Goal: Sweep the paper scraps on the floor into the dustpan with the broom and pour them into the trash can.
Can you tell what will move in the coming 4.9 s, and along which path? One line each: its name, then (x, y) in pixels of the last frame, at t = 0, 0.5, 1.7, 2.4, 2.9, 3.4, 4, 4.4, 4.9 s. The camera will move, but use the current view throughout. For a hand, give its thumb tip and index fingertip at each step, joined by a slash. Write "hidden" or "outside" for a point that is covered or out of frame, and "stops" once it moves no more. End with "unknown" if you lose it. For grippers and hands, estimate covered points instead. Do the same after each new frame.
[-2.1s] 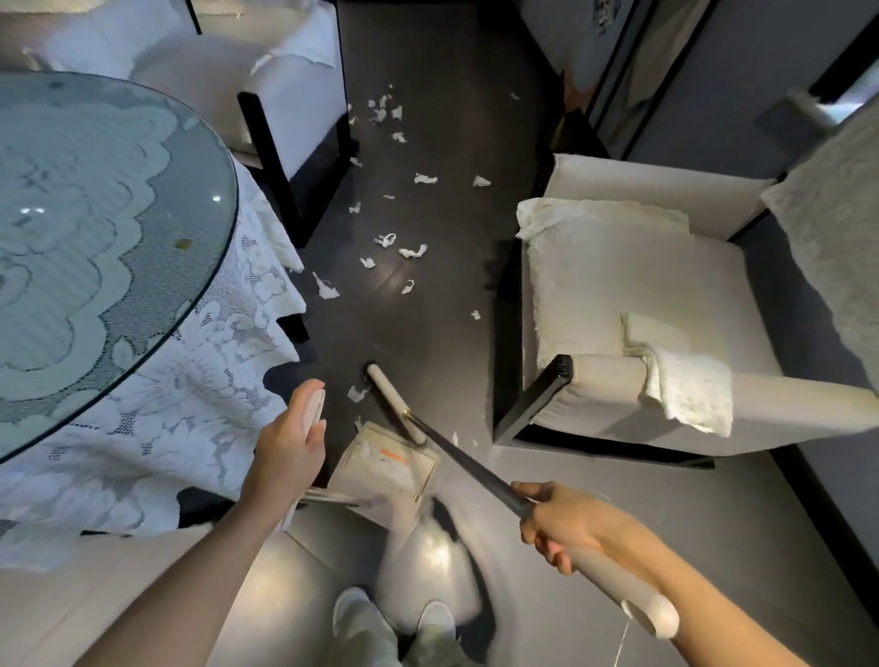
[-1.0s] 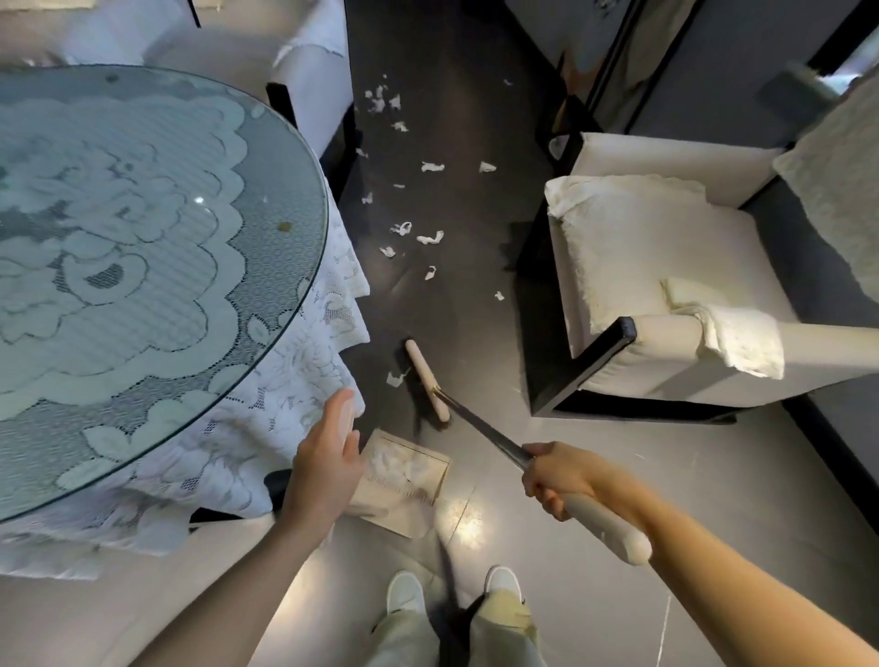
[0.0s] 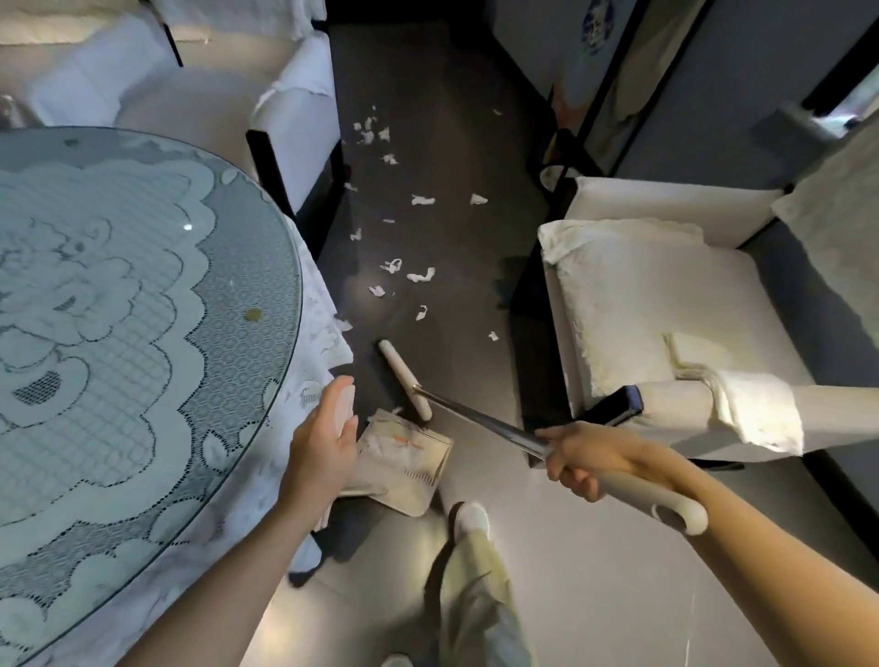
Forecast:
broom with metal pole and white grip: (497, 428) (549, 293) (490, 191) (482, 198) (446, 173) (417, 227) (452, 214) (452, 248) (424, 221)
beige long-handled dustpan: (396, 466) (446, 306) (440, 223) (448, 198) (427, 217) (385, 230) (403, 237) (401, 247) (393, 258)
pile of white paper scraps: hidden hidden (435, 217) (434, 189) (415, 207) (372, 220) (397, 227) (394, 237) (384, 251)
left hand: (349, 421)/(351, 382) (397, 274)/(395, 249) (403, 210)/(398, 187) (409, 177)/(398, 157) (388, 215)/(377, 189) (339, 218)/(327, 193) (356, 223)/(348, 199) (352, 223)/(342, 200) (344, 254)/(337, 225)
right hand: (548, 477)/(532, 457) (557, 316)/(555, 315) (514, 209)/(505, 212) (518, 200)/(506, 208) (481, 179)/(471, 180) (454, 229)/(446, 241) (492, 219)/(470, 219) (486, 254)/(469, 262) (459, 227)/(449, 238)

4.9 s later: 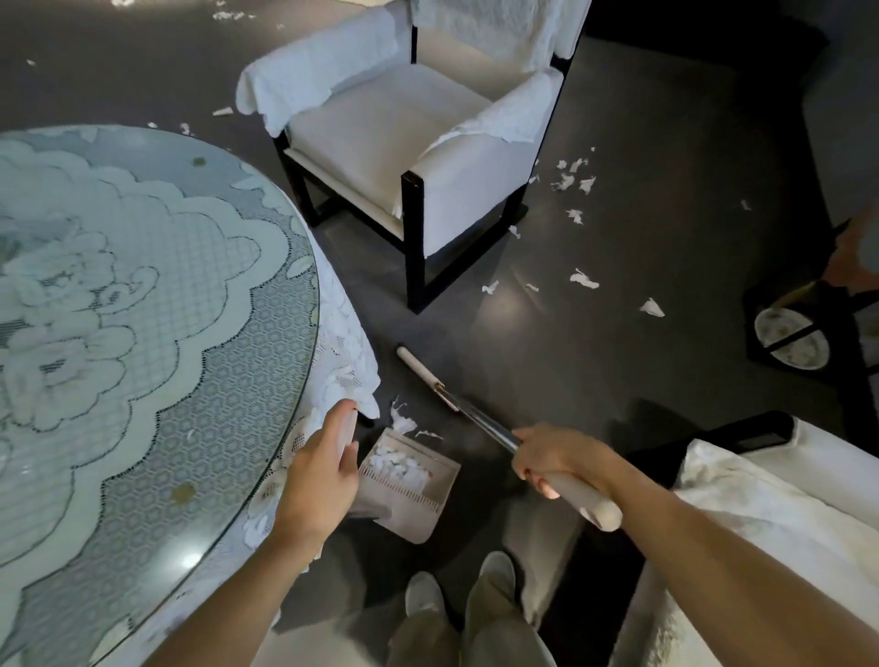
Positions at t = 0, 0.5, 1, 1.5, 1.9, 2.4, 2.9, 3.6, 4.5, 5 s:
broom with metal pole and white grip: (492, 428) (505, 419) (671, 268) (718, 201) (756, 206) (690, 193) (666, 208) (566, 217) (630, 146) (620, 145)
beige long-handled dustpan: (402, 485) (434, 426) (574, 259) (614, 195) (632, 177) (648, 167) (603, 196) (512, 208) (568, 143) (583, 125)
pile of white paper scraps: (398, 468) (420, 404) (570, 244) (614, 183) (634, 169) (647, 158) (604, 185) (513, 195) (566, 131) (582, 116)
left hand: (350, 443)/(356, 408) (393, 381)/(396, 347) (531, 241)/(533, 212) (585, 169)/(591, 147) (611, 139)/(615, 120) (618, 129)/(621, 110) (586, 156)/(592, 132) (486, 166)/(492, 143) (539, 110)/(544, 91) (556, 89)/(556, 70)
right hand: (529, 476)/(514, 467) (554, 466)/(535, 442) (723, 304)/(690, 282) (744, 222)/(727, 217) (769, 223)/(765, 226) (706, 213)/(694, 220) (700, 222)/(680, 236) (579, 238)/(572, 247) (649, 159)/(637, 170) (638, 165)/(638, 170)

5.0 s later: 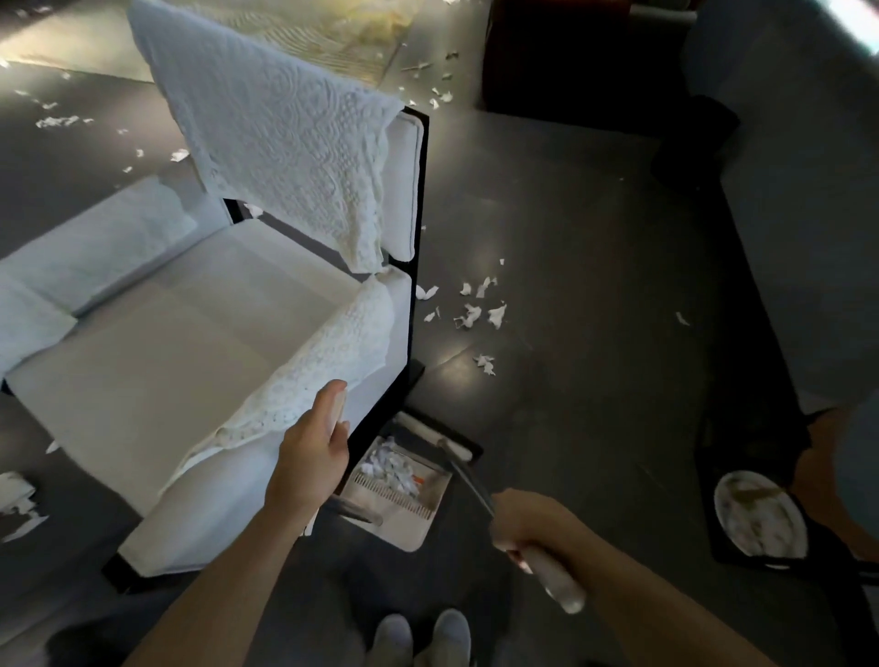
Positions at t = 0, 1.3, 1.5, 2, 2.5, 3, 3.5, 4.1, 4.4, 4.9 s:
broom with metal pole and white grip: (472, 483) (605, 313) (594, 326) (621, 343) (584, 426) (500, 460) (625, 392) (734, 190) (690, 130) (697, 33)
beige long-handled dustpan: (393, 494) (532, 341) (545, 321) (541, 348) (475, 469) (419, 493) (515, 370) (631, 179) (621, 101) outside
pile of white paper scraps: (391, 469) (529, 328) (542, 307) (535, 329) (475, 449) (418, 474) (509, 347) (632, 170) (623, 94) outside
left hand: (341, 423)/(342, 384) (492, 302)/(492, 272) (504, 279)/(502, 252) (479, 313)/(477, 285) (397, 441)/(402, 402) (347, 424)/(347, 388) (458, 321)/(466, 291) (582, 137)/(575, 137) (586, 75)/(581, 74) outside
right hand: (502, 540)/(503, 551) (632, 344)/(621, 340) (625, 355)/(610, 355) (674, 369)/(639, 364) (646, 472)/(609, 461) (535, 512)/(534, 517) (693, 429)/(652, 406) (778, 225)/(760, 215) (708, 170)/(700, 170) (695, 69)/(691, 63)

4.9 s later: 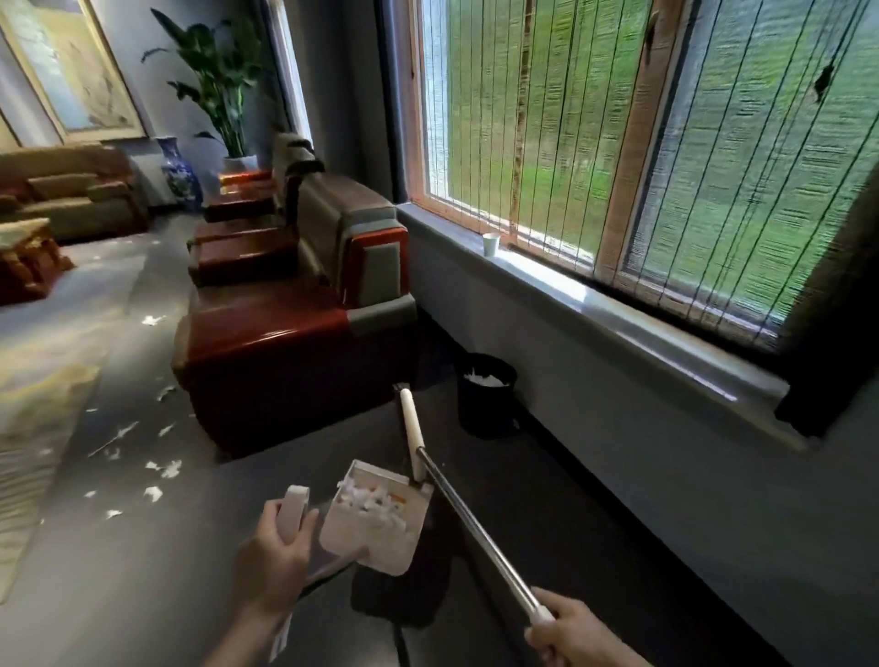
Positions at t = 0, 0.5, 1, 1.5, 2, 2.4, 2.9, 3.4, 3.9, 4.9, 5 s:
broom with metal pole and white grip: (481, 536) (439, 372) (404, 353) (426, 342) (420, 337) (406, 327) (397, 326) (393, 337) (398, 361) (354, 358) (347, 364)
beige long-handled dustpan: (374, 520) (380, 351) (359, 308) (406, 278) (401, 265) (394, 258) (414, 282) (405, 257) (415, 277) (303, 322) (286, 344)
pile of white paper scraps: (371, 503) (405, 400) (434, 368) (486, 345) (486, 340) (477, 348) (492, 366) (478, 352) (481, 366) stops
left hand: (316, 512)/(308, 517) (338, 328)/(331, 333) (341, 282)/(334, 281) (394, 276)/(385, 271) (385, 254)/(378, 243) (373, 285)/(378, 283) (363, 319)/(368, 319) (372, 287)/(370, 294) (383, 302)/(379, 301) (323, 256)/(318, 251) (320, 274)/(314, 271)
right hand: (532, 643)/(514, 619) (442, 421)/(442, 412) (379, 394)/(392, 391) (397, 375)/(415, 372) (390, 367)/(416, 365) (378, 357)/(391, 353) (370, 357)/(377, 350) (367, 369)/(373, 363) (365, 386)/(388, 389) (333, 390)/(338, 383) (321, 394)/(330, 388)

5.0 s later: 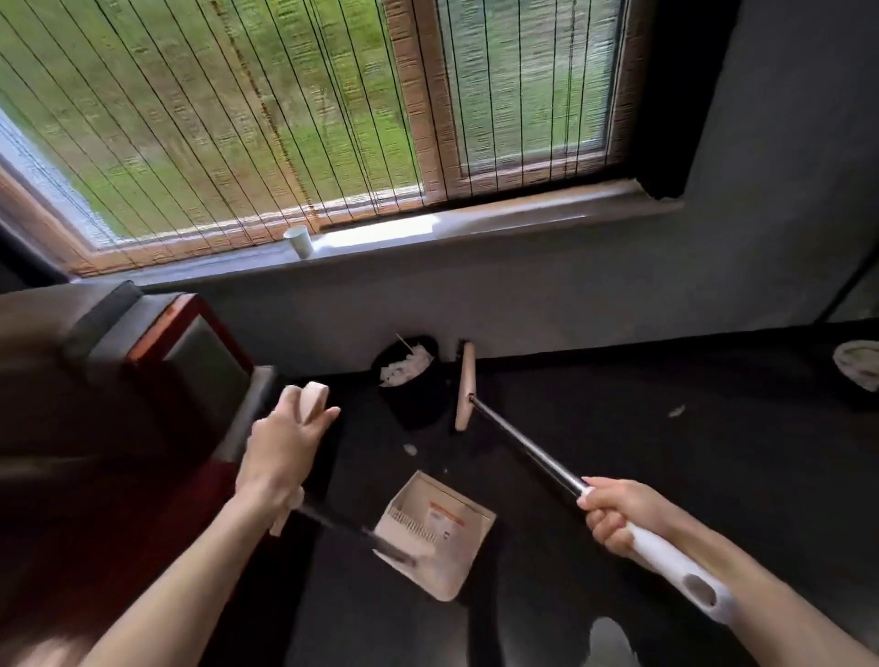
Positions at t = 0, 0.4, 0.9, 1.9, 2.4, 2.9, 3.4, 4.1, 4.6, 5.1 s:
broom with metal pole and white grip: (533, 448) (642, 495) (820, 408) (769, 359) outside outside outside outside outside outside
beige long-handled dustpan: (430, 536) (586, 613) (699, 411) (705, 326) outside outside outside outside outside outside
left hand: (335, 405)/(312, 413) (511, 453)/(488, 458) (650, 339)/(632, 347) (694, 274)/(686, 275) outside outside outside outside outside outside
right hand: (576, 509)/(570, 490) (680, 572)/(688, 557) (840, 455)/(832, 446) (801, 391)/(789, 385) outside outside outside outside (856, 501)/(856, 494) outside

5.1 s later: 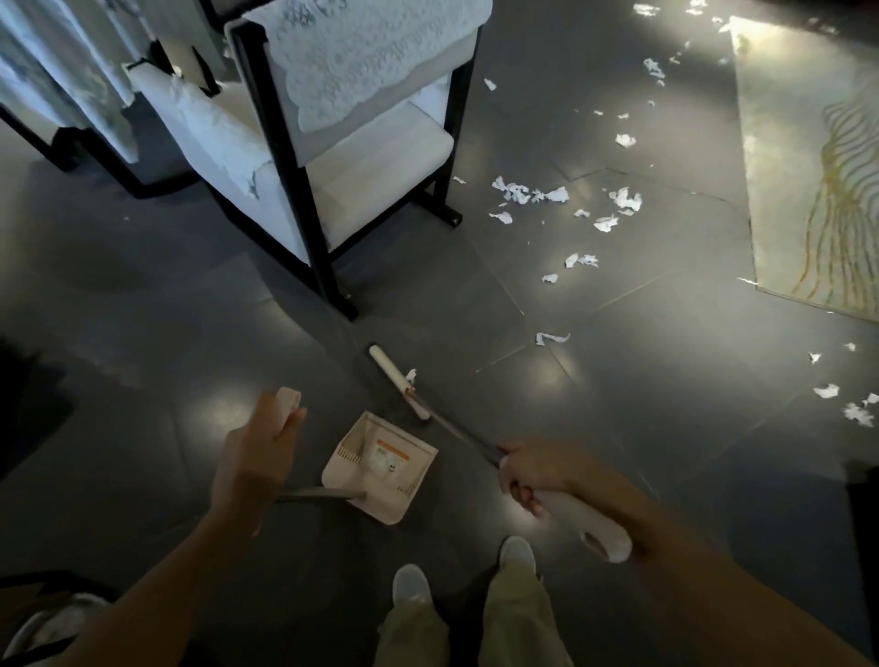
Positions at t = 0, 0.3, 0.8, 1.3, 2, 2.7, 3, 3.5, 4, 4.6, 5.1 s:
broom with metal pole and white grip: (467, 436) (444, 401) (428, 366) (415, 204) (450, 190) (416, 216) (458, 220) (463, 199) (427, 242) (537, 226) (616, 242)
beige long-handled dustpan: (378, 469) (350, 446) (361, 387) (375, 260) (392, 218) (375, 223) (375, 218) (374, 232) (370, 232) (453, 207) (545, 210)
left hand: (297, 404)/(291, 412) (276, 377)/(273, 389) (282, 319)/(277, 328) (315, 232)/(308, 226) (345, 198)/(337, 195) (324, 212)/(316, 207) (341, 196)/(335, 188) (334, 203)/(329, 200) (344, 185)/(336, 189) (440, 169)/(428, 167) (546, 161)/(535, 155)
right hand: (503, 483)/(493, 472) (460, 442)/(457, 443) (452, 400)/(452, 397) (426, 227)/(439, 216) (476, 213)/(472, 205) (443, 226)/(440, 233) (502, 233)/(485, 231) (494, 223)/(496, 225) (452, 267)/(452, 280) (555, 277)/(555, 266) (611, 274)/(610, 276)

